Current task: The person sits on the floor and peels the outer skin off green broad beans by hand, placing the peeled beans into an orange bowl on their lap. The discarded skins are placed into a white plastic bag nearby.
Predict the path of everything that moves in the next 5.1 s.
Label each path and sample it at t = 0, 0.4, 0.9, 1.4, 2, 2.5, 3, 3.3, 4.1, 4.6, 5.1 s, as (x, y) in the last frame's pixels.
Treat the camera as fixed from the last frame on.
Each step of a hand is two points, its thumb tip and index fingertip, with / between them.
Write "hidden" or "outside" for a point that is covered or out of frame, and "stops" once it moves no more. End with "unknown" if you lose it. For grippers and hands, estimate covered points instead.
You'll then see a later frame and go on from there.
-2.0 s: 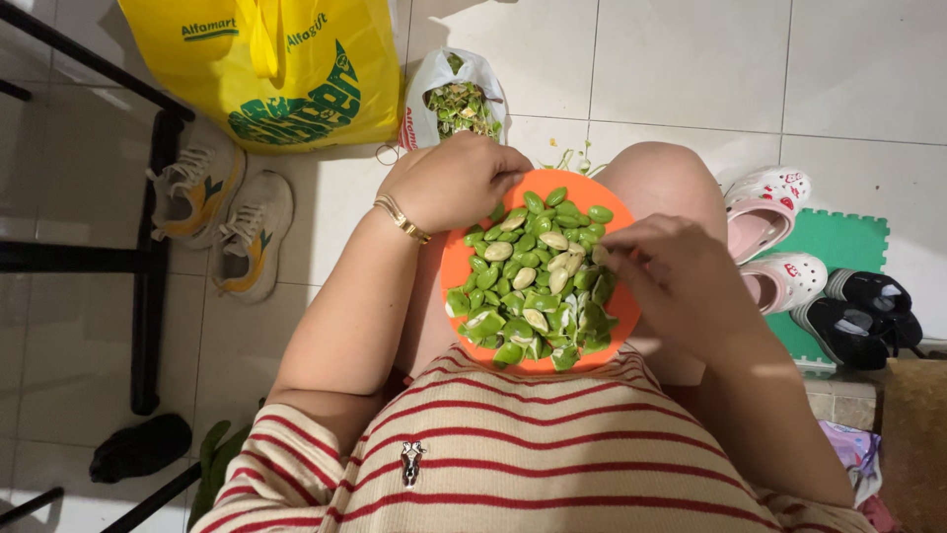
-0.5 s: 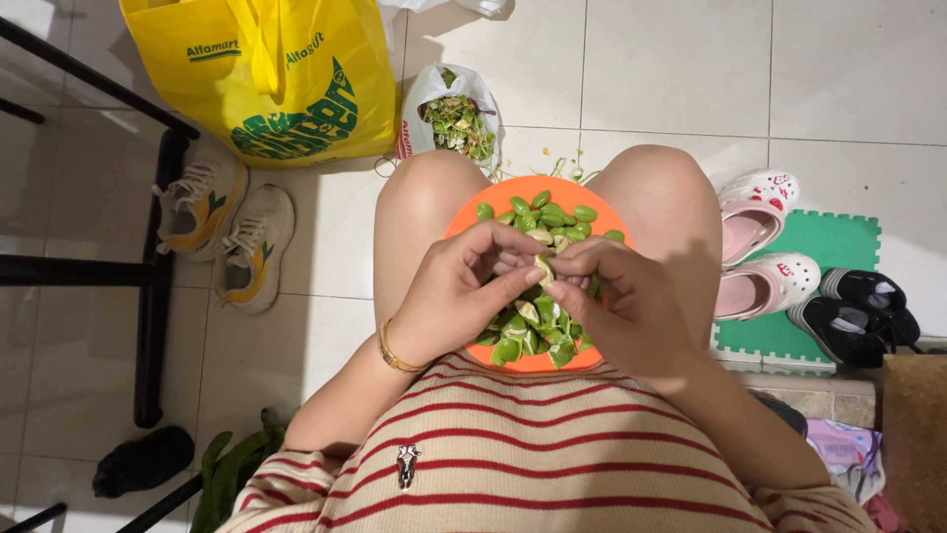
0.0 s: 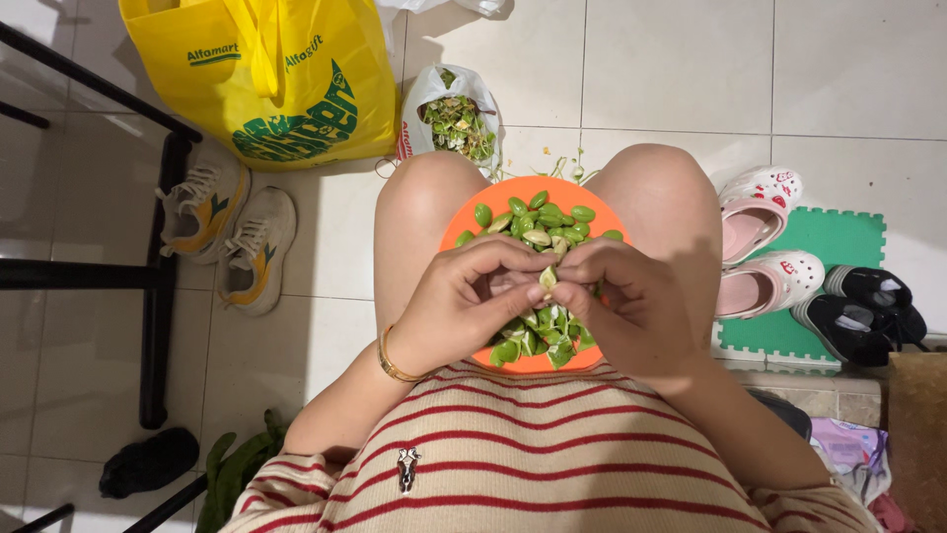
green bean in its skin: (547, 278) (549, 279) (553, 275) (550, 274) (561, 268) (552, 278) (571, 254) (623, 212) (626, 179) (620, 154) hidden
left hand: (539, 297)/(548, 269) (543, 299)/(547, 266) (552, 294)/(540, 271) (547, 286)/(548, 281) (541, 278)/(548, 269) (530, 271)/(530, 252) (546, 290)/(550, 254) (539, 290)/(544, 255) (389, 286)/(409, 294) (408, 294)/(407, 277) (385, 274)/(384, 297)
right hand: (565, 292)/(568, 289) (565, 281)/(566, 276) (569, 270)/(571, 265) (571, 278)/(576, 271) (586, 269)/(591, 251) (576, 275)/(569, 265) (591, 265)/(598, 247) (616, 219)/(627, 197) (629, 181)/(636, 164) (622, 156)/(627, 136) (574, 196)/(577, 183)

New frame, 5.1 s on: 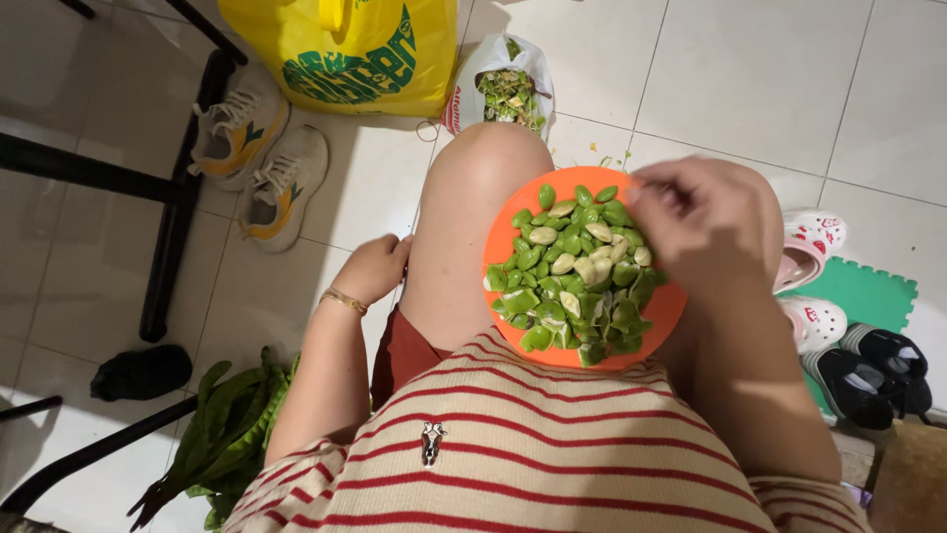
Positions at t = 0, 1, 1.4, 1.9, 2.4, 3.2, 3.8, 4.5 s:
green bean in its skin: hidden (539, 278) (553, 285) (557, 263) (550, 255) (555, 265) (552, 265) (564, 286)
left hand: (409, 238)/(403, 262) (535, 289)/(521, 283) (538, 294)/(531, 287) (545, 268)/(537, 271) (525, 241)/(528, 272) (545, 263)/(541, 264) (546, 269)/(541, 265) (564, 304)/(553, 279)
right hand: (628, 193)/(633, 180) (535, 301)/(545, 262) (555, 297)/(569, 288) (563, 276)/(575, 278) (569, 277)/(571, 272) (581, 263)/(574, 264) (582, 269)/(569, 257) (583, 281)/(572, 275)

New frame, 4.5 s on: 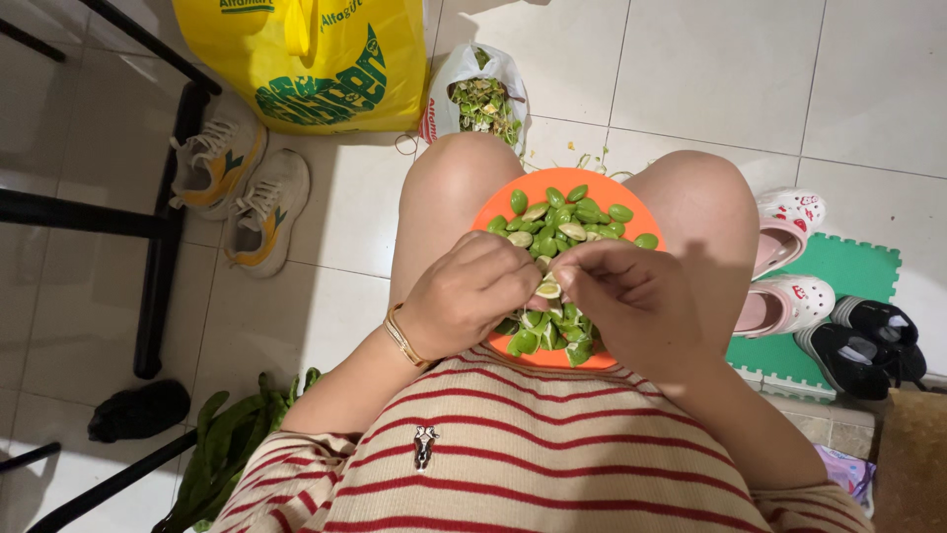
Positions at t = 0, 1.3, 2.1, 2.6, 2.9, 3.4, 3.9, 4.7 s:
green bean in its skin: (547, 286) (558, 252) (567, 243) (611, 220) (650, 162) (630, 146) hidden hidden
left hand: (548, 304)/(534, 280) (546, 276)/(531, 216) (534, 263)/(518, 250) (529, 258)/(537, 235) (520, 245)/(529, 221) (510, 252)/(527, 234) (501, 310)/(516, 275) (543, 310)/(536, 289)
right hand: (566, 279)/(555, 274) (591, 243)/(589, 237) (600, 237)/(606, 233) (633, 206)/(644, 213) (641, 171)/(655, 155) (628, 151)/(612, 137) (622, 140)/(613, 128) (561, 325)/(565, 290)

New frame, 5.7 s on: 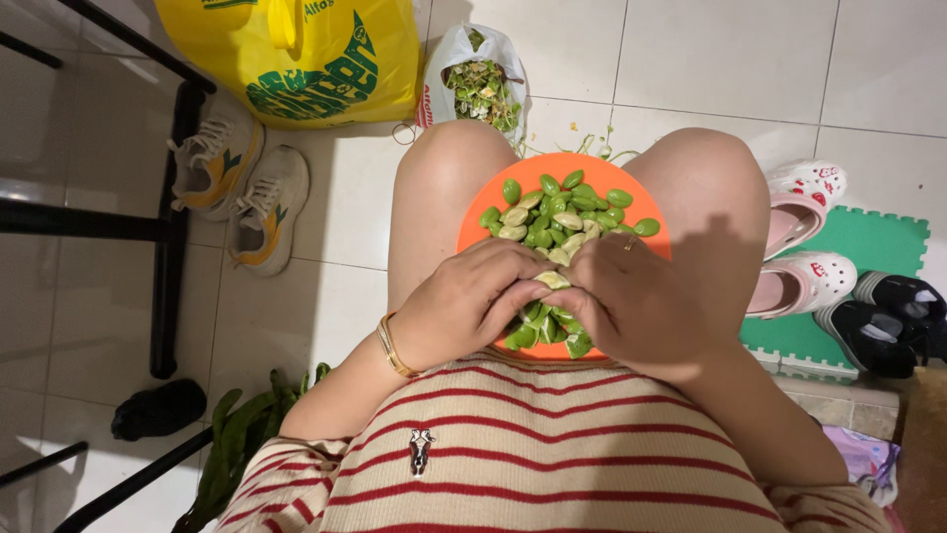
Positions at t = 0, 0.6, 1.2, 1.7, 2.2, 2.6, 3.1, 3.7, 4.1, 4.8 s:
green bean in its skin: (552, 280) (556, 280) (558, 273) (557, 253) (554, 242) (553, 254) (559, 249) (563, 248) (577, 243) (614, 167)
left hand: (540, 291)/(542, 275) (545, 277)/(535, 286) (550, 266)/(540, 285) (533, 252)/(556, 222) (538, 256)/(553, 224) (546, 268)/(555, 233) (552, 270)/(551, 244) (548, 262)/(540, 232) (552, 278)/(566, 258) (547, 266)/(540, 241)
right hand: (559, 297)/(579, 281) (576, 304)/(566, 292) (568, 309)/(571, 305) (564, 261)/(583, 242) (563, 262)/(569, 254) (568, 270)/(575, 257) (575, 259)/(579, 244) (587, 246)/(594, 235) (593, 244)/(594, 237) (628, 176)/(643, 166)

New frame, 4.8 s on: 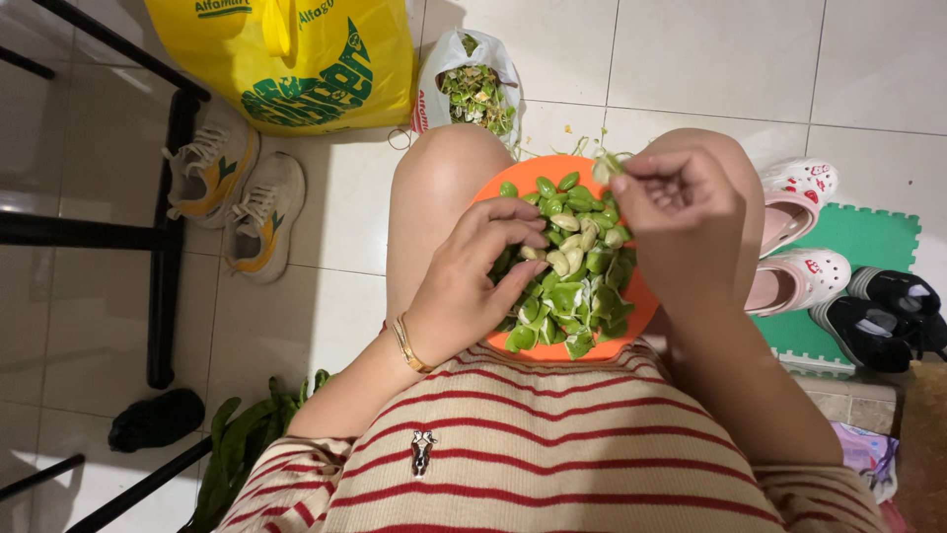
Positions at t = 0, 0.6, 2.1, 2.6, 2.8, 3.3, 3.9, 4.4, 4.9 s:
green bean in its skin: hidden hidden hidden (597, 253) (594, 257) (570, 263) (568, 266) (565, 263) (565, 271)
left hand: (542, 266)/(534, 241) (525, 253)/(531, 234) (534, 269)/(541, 258) (540, 270)/(549, 253) (552, 278)/(556, 244) (557, 282)/(549, 258) (559, 286)/(550, 252) (549, 268)/(540, 263) (549, 266)/(535, 287)
right hand: (621, 174)/(635, 165) (619, 161)/(621, 162) (591, 269)/(597, 235) (607, 259)/(614, 247) (622, 257)/(623, 241) (581, 282)/(585, 247) (589, 278)/(589, 257) (575, 288)/(581, 250) (584, 281)/(590, 269)

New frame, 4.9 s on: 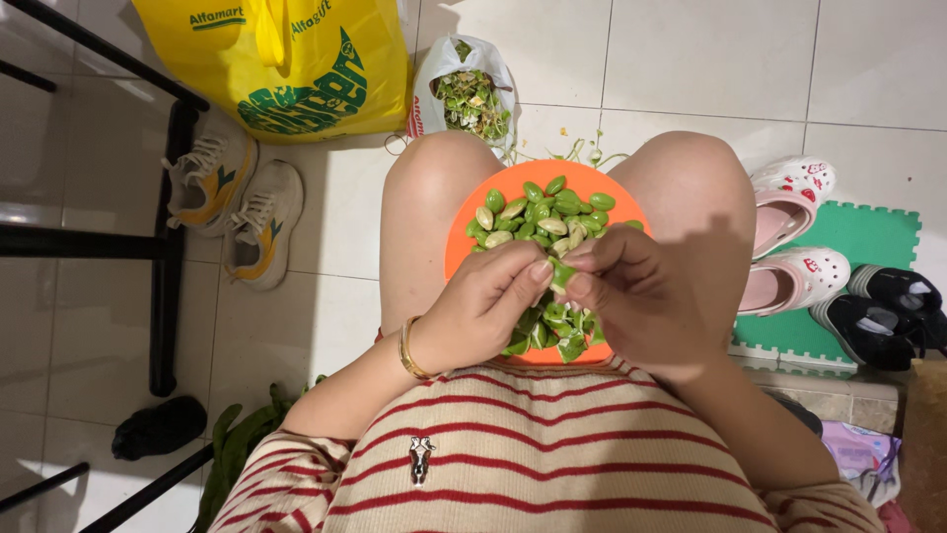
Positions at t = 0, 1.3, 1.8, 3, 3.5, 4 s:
green bean in its skin: (561, 274) (569, 259) (559, 272) (627, 236) (647, 172) hidden
left hand: (544, 269)/(531, 290) (554, 287)/(541, 285) (559, 286)/(570, 244) (533, 288)/(563, 262) (509, 266)/(531, 249) (517, 283)/(537, 262)
right hand: (580, 283)/(586, 271) (592, 247)/(555, 260) (574, 261)/(566, 280) (640, 243)/(616, 221) (668, 167)/(645, 161) (646, 168)/(623, 160)

